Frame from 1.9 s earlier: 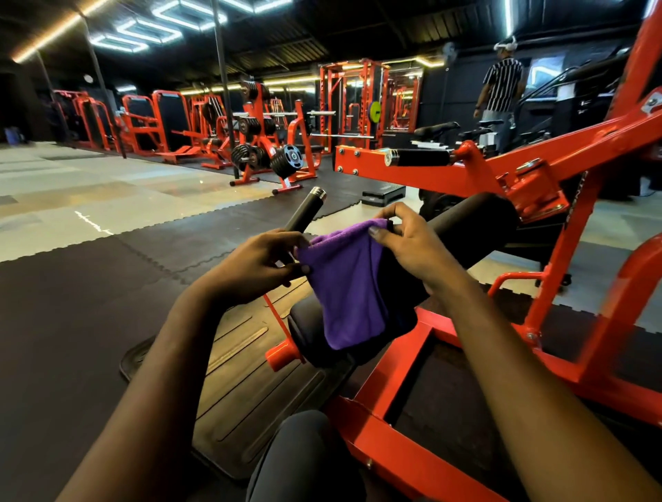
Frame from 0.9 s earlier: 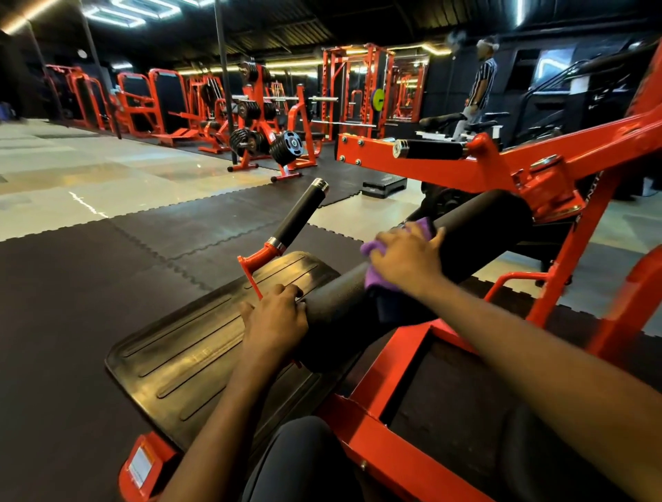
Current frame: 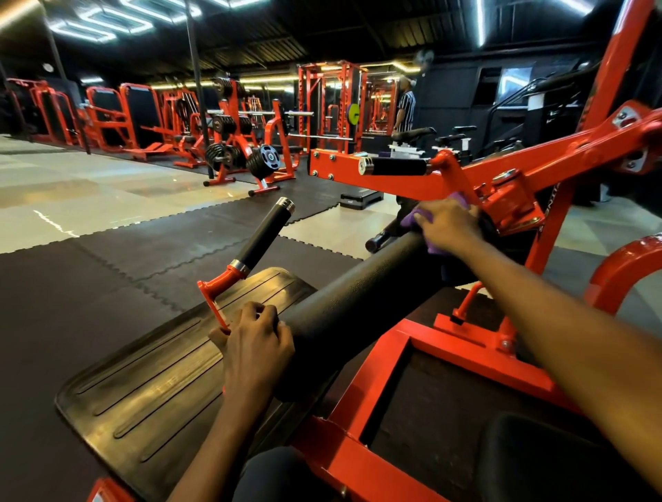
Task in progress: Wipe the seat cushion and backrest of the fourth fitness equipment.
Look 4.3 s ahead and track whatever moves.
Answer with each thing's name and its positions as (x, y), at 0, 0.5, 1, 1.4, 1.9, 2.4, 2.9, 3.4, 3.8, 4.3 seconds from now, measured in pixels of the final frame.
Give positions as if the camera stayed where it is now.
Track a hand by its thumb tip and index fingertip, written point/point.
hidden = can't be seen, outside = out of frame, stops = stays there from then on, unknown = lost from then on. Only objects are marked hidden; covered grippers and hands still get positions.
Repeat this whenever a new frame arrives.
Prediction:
purple and black towel: (445, 233) (441, 238) (426, 253) (416, 258) (334, 320) (444, 247) (358, 304) (429, 245) (341, 305) (411, 267)
left hand: (284, 321)/(280, 316) (294, 327)/(285, 321) (303, 350)/(293, 337) (292, 360)/(289, 350) (231, 351)/(232, 331) (269, 343)/(270, 330) (273, 350)/(276, 335) (274, 338)/(262, 316) (250, 348)/(242, 324) (288, 330)/(286, 326)
right hand: (417, 216)/(415, 220) (413, 217)/(412, 214) (398, 230)/(397, 227) (373, 240)/(376, 246) (266, 326)/(268, 317) (416, 233)/(415, 228) (332, 282)/(329, 278) (363, 241)/(366, 250) (261, 317)/(269, 314) (387, 242)/(385, 241)

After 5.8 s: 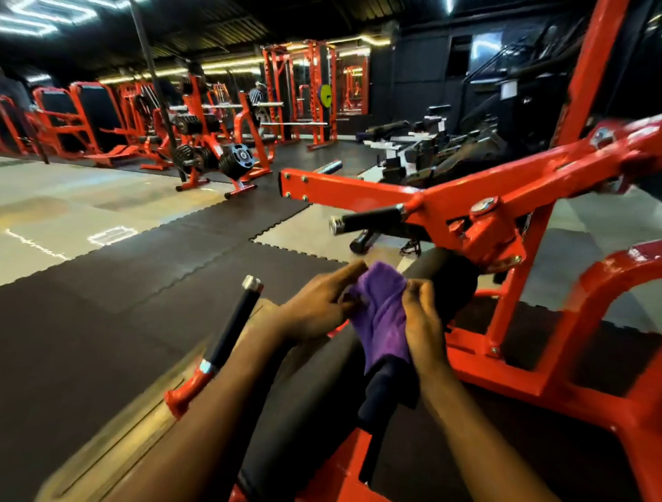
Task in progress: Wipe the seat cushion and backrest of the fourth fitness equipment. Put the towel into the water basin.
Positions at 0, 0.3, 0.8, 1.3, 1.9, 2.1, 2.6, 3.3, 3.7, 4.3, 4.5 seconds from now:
purple and black towel: (383, 331) (384, 243) outside hidden hidden hidden hidden hidden hidden hidden hidden
left hand: (362, 298)/(368, 258) (347, 196)/(367, 166) outside unknown
right hand: (401, 286)/(399, 292) (403, 159)/(391, 192) outside unknown

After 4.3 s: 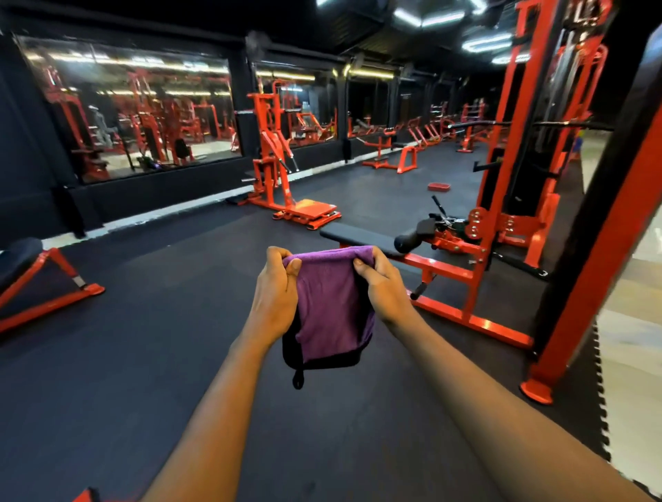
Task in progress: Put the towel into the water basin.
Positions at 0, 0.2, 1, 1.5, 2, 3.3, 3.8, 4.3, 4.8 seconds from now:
purple and black towel: (330, 307) (313, 262) (280, 187) (267, 173) (276, 164) (335, 142) (354, 140) (377, 136) (394, 135)
left hand: (294, 253)/(290, 258) (286, 223)/(284, 227) (267, 168)/(266, 171) (258, 159)/(257, 161) (270, 151)/(270, 153) (333, 134)/(333, 135) (353, 131)/(353, 133) (376, 129)/(375, 131) (393, 128)/(393, 129)
right hand: (349, 258)/(343, 255) (327, 227)/(323, 226) (288, 172)/(286, 173) (275, 164)/(273, 164) (283, 156)/(281, 154) (342, 138)/(341, 138) (361, 135)/(360, 135) (383, 133)/(382, 133) (400, 131)/(399, 131)

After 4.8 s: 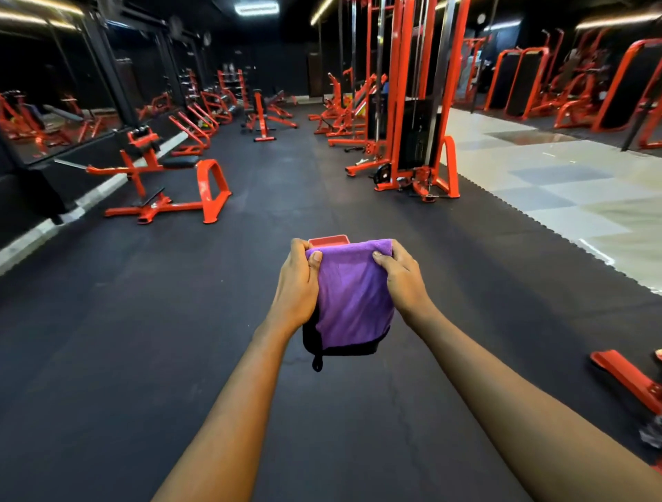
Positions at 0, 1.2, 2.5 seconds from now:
purple and black towel: (349, 297) (323, 151) (331, 212)
left hand: (314, 243)/(312, 250) (312, 132)/(311, 136) (325, 212)/(324, 212)
right hand: (374, 251)/(366, 252) (333, 138)/(330, 138) (336, 213)/(336, 211)

